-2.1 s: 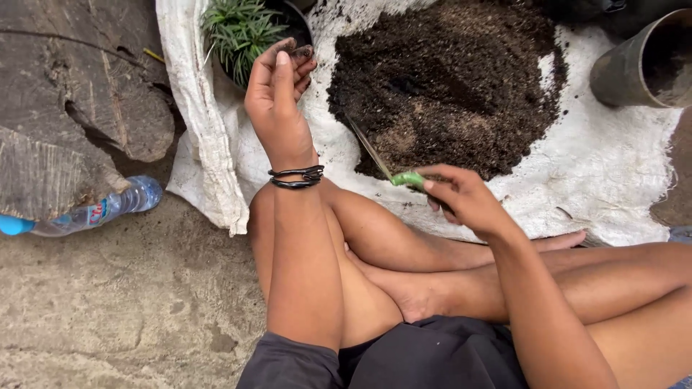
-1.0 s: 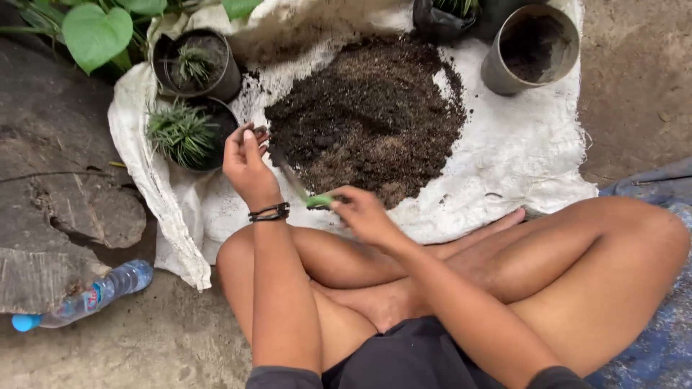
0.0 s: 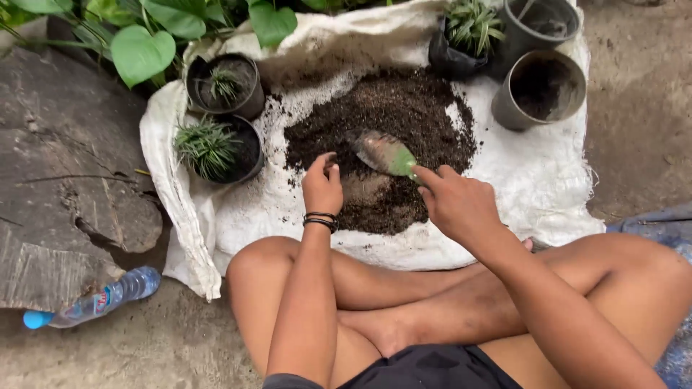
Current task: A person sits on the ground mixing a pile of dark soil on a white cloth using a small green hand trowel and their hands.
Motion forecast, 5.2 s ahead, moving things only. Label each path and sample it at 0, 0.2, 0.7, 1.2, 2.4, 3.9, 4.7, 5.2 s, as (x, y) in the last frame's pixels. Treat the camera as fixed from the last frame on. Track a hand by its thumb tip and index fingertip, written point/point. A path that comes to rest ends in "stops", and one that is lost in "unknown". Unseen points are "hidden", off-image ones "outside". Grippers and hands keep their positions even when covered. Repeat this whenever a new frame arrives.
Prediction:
small green hand trowel: (396, 160) (395, 145) (383, 142) (378, 145) (491, 123) (456, 80) (455, 94) (467, 92)
left hand: (332, 163)/(331, 152) (336, 166)/(333, 156) (321, 169)/(319, 162) (301, 160)/(301, 148) (347, 150)/(340, 132) (359, 131)/(346, 111) (368, 133)/(355, 115) (369, 133)/(356, 115)
right hand: (427, 185)/(418, 170) (427, 174)/(416, 159) (418, 167)/(404, 152) (418, 162)/(400, 151) (496, 167)/(501, 144) (476, 110)/(462, 96) (471, 129)/(461, 108) (475, 135)/(473, 108)

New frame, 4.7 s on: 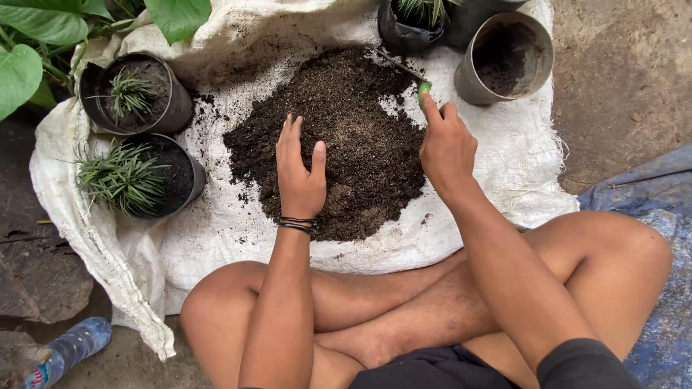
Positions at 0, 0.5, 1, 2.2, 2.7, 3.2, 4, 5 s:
small green hand trowel: (415, 78) (428, 74) (407, 97) (389, 69) (368, 37) (373, 40) (374, 94) (394, 112)
pile of dark soil: (335, 144) (336, 142) (334, 141) (331, 142) (339, 137) (350, 138) (336, 147) (323, 145)
left hand: (320, 140)/(302, 116) (320, 139)/(304, 116) (320, 138)/(304, 116) (317, 137)/(300, 118) (311, 93)/(298, 70) (298, 6)/outside (307, 90)/(274, 56) (313, 138)/(287, 118)
right hand: (436, 117)/(423, 94) (441, 122)/(437, 92) (418, 136)/(418, 113) (423, 109)/(410, 86) (406, 89)/(394, 64) (412, 75)/(397, 52) (412, 117)/(394, 100) (412, 156)/(407, 134)

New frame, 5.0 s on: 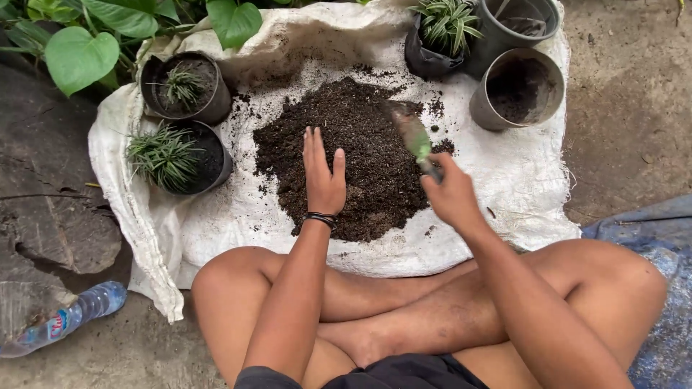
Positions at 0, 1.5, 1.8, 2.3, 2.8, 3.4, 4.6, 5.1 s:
small green hand trowel: (415, 136) (467, 172) (442, 180) (407, 159) (404, 173) (399, 177) (435, 130) (446, 173)
pile of dark soil: (346, 158) (360, 162) (356, 160) (350, 162) (357, 159) (354, 160) (358, 155) (372, 157)
left hand: (338, 150)/(317, 130) (341, 167)/(313, 145) (343, 164)/(316, 143) (338, 163)/(318, 142) (327, 158)/(309, 140) (328, 164)/(314, 145) (337, 164)/(322, 143) (335, 165)/(319, 145)
right hand: (427, 179)/(425, 158) (455, 217)/(470, 196) (431, 219)/(444, 201) (411, 218)/(411, 191) (414, 217)/(407, 194) (411, 226)/(405, 203) (432, 182)/(434, 160) (451, 214)/(454, 202)

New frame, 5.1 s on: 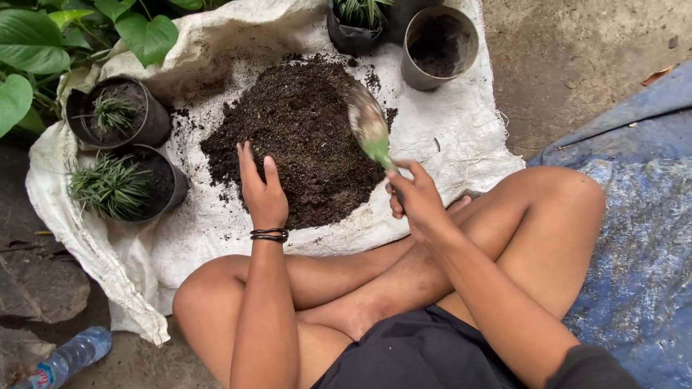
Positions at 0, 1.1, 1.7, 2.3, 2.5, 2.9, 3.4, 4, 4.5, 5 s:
small green hand trowel: (373, 137) (336, 85) (327, 109) (301, 103) (318, 120) (320, 148) (313, 141) (312, 151) (312, 135) (304, 145)
pile of dark soil: (299, 140) (284, 145) (282, 141) (278, 137) (272, 140) (284, 138) (278, 149) (280, 149) (281, 146) (283, 143)
left hand: (263, 156)/(245, 142) (258, 151)/(241, 138) (245, 146)/(227, 136) (235, 144)/(214, 133) (242, 147)/(228, 133) (229, 156)/(217, 140) (228, 163)/(215, 147) (226, 166)/(213, 149) (219, 165)/(205, 149) (220, 164)/(206, 149)
right hand: (386, 175)/(389, 163) (348, 130)/(346, 114) (355, 152)/(348, 135) (339, 124)/(323, 111) (357, 154)/(343, 136) (352, 172)/(340, 162) (346, 177)/(337, 165) (346, 183)/(336, 171) (346, 173)/(338, 162) (340, 179)/(330, 169)

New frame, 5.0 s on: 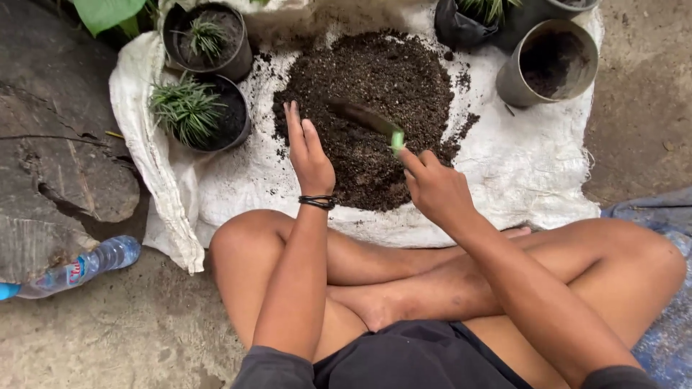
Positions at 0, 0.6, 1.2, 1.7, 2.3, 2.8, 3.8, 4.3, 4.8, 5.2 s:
small green hand trowel: (385, 128) (386, 134) (426, 129) (412, 121) (410, 113) (423, 112) (392, 121) (435, 139) (403, 119) (385, 137)
left hand: (304, 122)/(292, 102) (304, 121)/(294, 102) (311, 120)/(301, 102) (315, 121)/(302, 103) (320, 117)/(305, 102) (333, 118)/(319, 106) (321, 120)/(315, 97) (349, 118)/(329, 100) (316, 115)/(314, 93) (305, 116)/(299, 96)
right hand: (410, 173)/(402, 159) (414, 171)/(410, 159) (450, 171)/(448, 154) (434, 160)/(431, 145) (428, 159)/(425, 139) (430, 154)/(427, 138) (420, 162)/(409, 144) (437, 181)/(441, 163) (424, 168)/(413, 151) (414, 172)/(400, 163)

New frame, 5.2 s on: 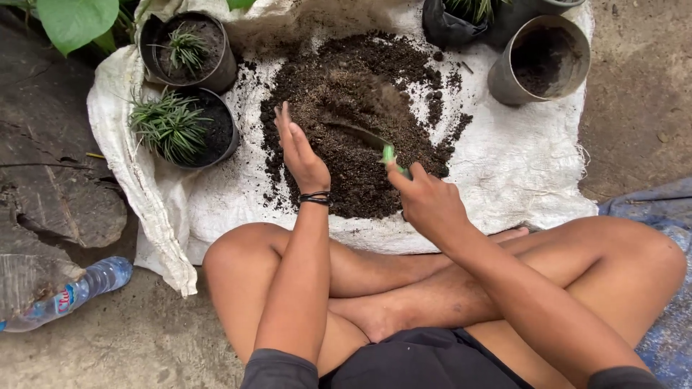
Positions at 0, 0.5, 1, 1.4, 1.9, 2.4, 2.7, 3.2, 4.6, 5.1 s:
small green hand trowel: (376, 142) (402, 121) (376, 135) (390, 127) (410, 104) (466, 107) (461, 102) (460, 99) (459, 97) (441, 84)
left hand: (291, 125)/(285, 102) (315, 115)/(304, 100) (295, 119)/(283, 100) (293, 119)/(284, 104) (299, 118)/(289, 101) (299, 120)/(289, 103) (300, 120)/(290, 103) stops
right hand: (408, 176)/(393, 168) (428, 165)/(418, 154) (410, 174)/(394, 158) (420, 166)/(405, 143) (431, 139)/(429, 117) (484, 136)/(481, 141) (480, 130)/(476, 137) (472, 127)/(464, 135) (475, 128)/(469, 130) (466, 115)/(460, 115)

